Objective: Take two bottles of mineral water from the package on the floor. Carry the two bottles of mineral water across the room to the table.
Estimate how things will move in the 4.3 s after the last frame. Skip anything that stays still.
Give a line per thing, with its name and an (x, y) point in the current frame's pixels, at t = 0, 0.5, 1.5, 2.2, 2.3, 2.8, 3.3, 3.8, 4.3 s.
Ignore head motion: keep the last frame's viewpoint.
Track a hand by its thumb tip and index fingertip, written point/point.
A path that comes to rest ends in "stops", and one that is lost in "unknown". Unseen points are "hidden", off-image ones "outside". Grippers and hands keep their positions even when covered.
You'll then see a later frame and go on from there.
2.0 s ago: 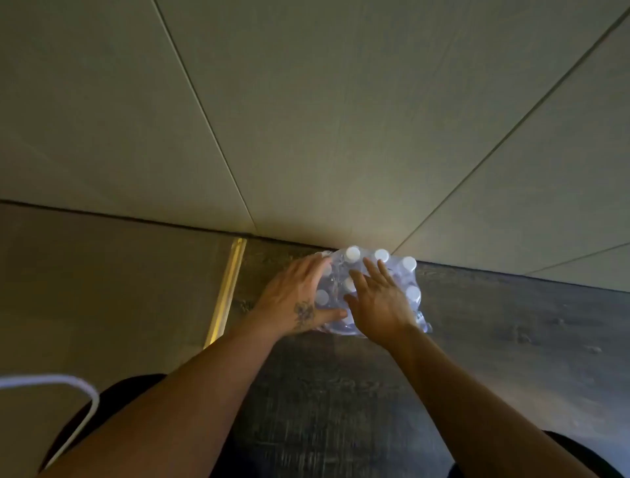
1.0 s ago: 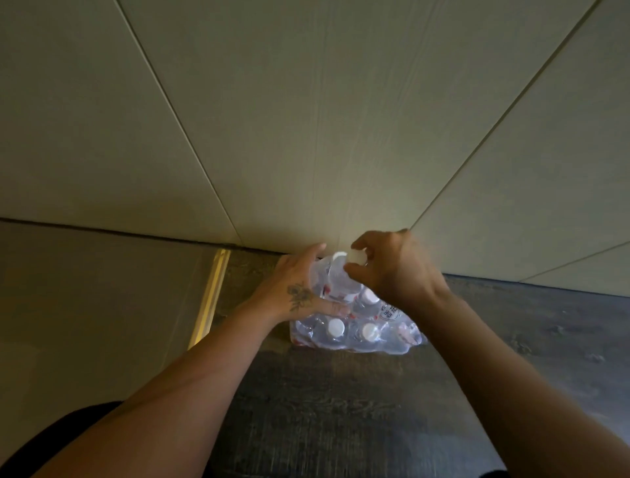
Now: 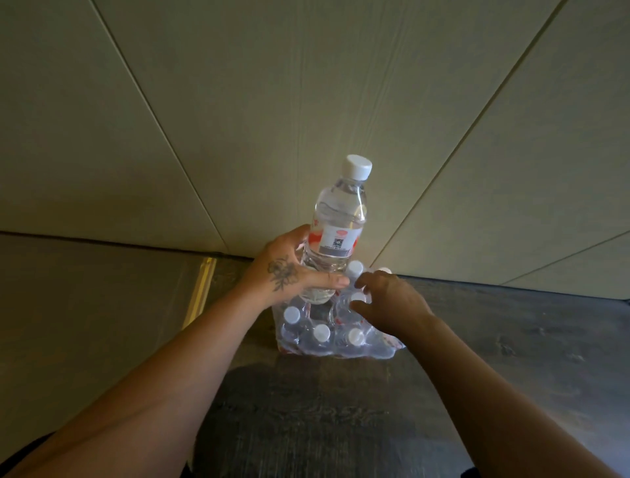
clear water bottle with white cap and red-white label: (335, 234) (340, 229) (336, 213) (346, 211) (346, 211) (336, 215) (327, 211) (330, 179) hidden
clear water bottle with white cap and red-white label: (352, 307) (351, 303) (382, 236) (381, 234) (381, 234) (376, 240) (378, 236) (454, 188) hidden
left hand: (356, 280)/(336, 233) (360, 272)/(339, 227) (358, 262)/(348, 220) (369, 263)/(353, 217) (369, 261)/(354, 217) (355, 266)/(338, 223) (354, 258)/(335, 228) (378, 248)/(331, 220) unknown
right hand: (349, 300)/(353, 282) (347, 300)/(355, 280) (391, 211)/(398, 206) (370, 268)/(373, 230) (364, 278)/(366, 246) (345, 278)/(359, 248) (359, 304)/(355, 279) (422, 276)/(404, 245) unknown

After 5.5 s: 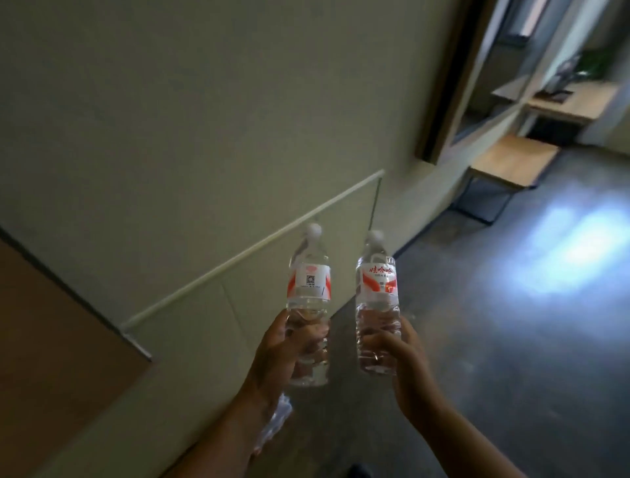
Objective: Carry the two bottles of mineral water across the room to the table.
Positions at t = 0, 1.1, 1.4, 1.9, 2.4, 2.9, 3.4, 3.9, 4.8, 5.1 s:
clear water bottle with white cap and red-white label: (309, 302) outside outside outside outside outside outside outside outside outside
clear water bottle with white cap and red-white label: (377, 300) outside outside outside outside outside outside outside outside outside
left hand: (325, 330)/(316, 312) outside outside outside outside outside outside outside outside outside
right hand: (366, 347)/(368, 319) outside outside outside outside outside outside outside outside outside

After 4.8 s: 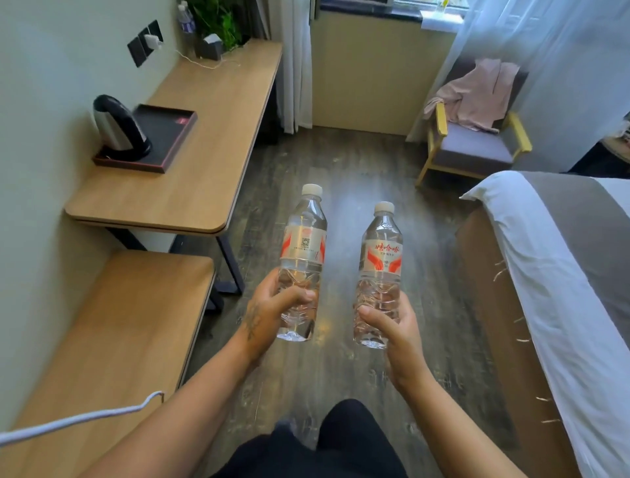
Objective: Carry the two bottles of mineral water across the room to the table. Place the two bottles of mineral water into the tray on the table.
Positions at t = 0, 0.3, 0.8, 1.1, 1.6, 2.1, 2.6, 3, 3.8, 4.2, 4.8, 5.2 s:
clear water bottle with white cap and red-white label: (302, 261) (326, 178) (334, 104) (322, 70) (313, 32) (318, 6) (315, 0) (278, 5) (221, 33) (198, 41) (181, 44) (166, 41)
clear water bottle with white cap and red-white label: (380, 273) (380, 185) (383, 110) (364, 78) (349, 41) (350, 18) (345, 11) (303, 6) (234, 29) (214, 33) (189, 34) (176, 38)
left hand: (311, 294)/(308, 274) (335, 195)/(329, 190) (344, 114)/(338, 117) (327, 79)/(326, 78) (318, 37)/(316, 43) (323, 13)/(322, 14) (321, 8)/(319, 7) (288, 10)/(281, 14) (239, 33)/(228, 44) (215, 39)/(208, 53) (197, 38)/(191, 56) (184, 39)/(176, 48)
right hand: (361, 310)/(372, 285) (368, 209)/(375, 201) (376, 122)/(377, 124) (357, 88)/(361, 91) (342, 49)/(347, 53) (346, 24)/(348, 29) (342, 16)/(344, 22) (307, 12)/(304, 18) (251, 34)/(240, 44) (228, 40)/(220, 45) (204, 40)/(197, 46) (191, 41)/(185, 49)

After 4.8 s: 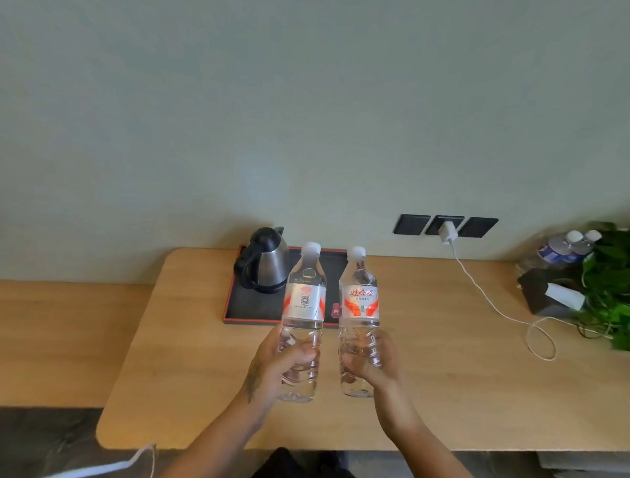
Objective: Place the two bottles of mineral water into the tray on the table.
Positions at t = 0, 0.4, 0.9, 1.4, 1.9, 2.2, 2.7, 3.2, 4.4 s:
clear water bottle with white cap and red-white label: (303, 319) (323, 286) (327, 238) (327, 249) (328, 245) stops
clear water bottle with white cap and red-white label: (359, 319) (366, 292) (355, 240) (351, 252) (352, 249) (350, 246) stops
left hand: (309, 354)/(310, 337) (335, 315)/(332, 301) (334, 265)/(331, 246) (331, 271)/(330, 252) (331, 266)/(327, 247) (336, 254)/(331, 235) (329, 230)/(338, 222) (338, 230)/(330, 219) (334, 232)/(327, 220)
right hand: (343, 360)/(353, 339) (359, 324)/(361, 310) (345, 273)/(352, 247) (339, 273)/(345, 251) (339, 269)/(347, 250) (340, 264)/(351, 241) (353, 235)/(355, 216) (351, 229)/(355, 221) (352, 234)/(355, 224)

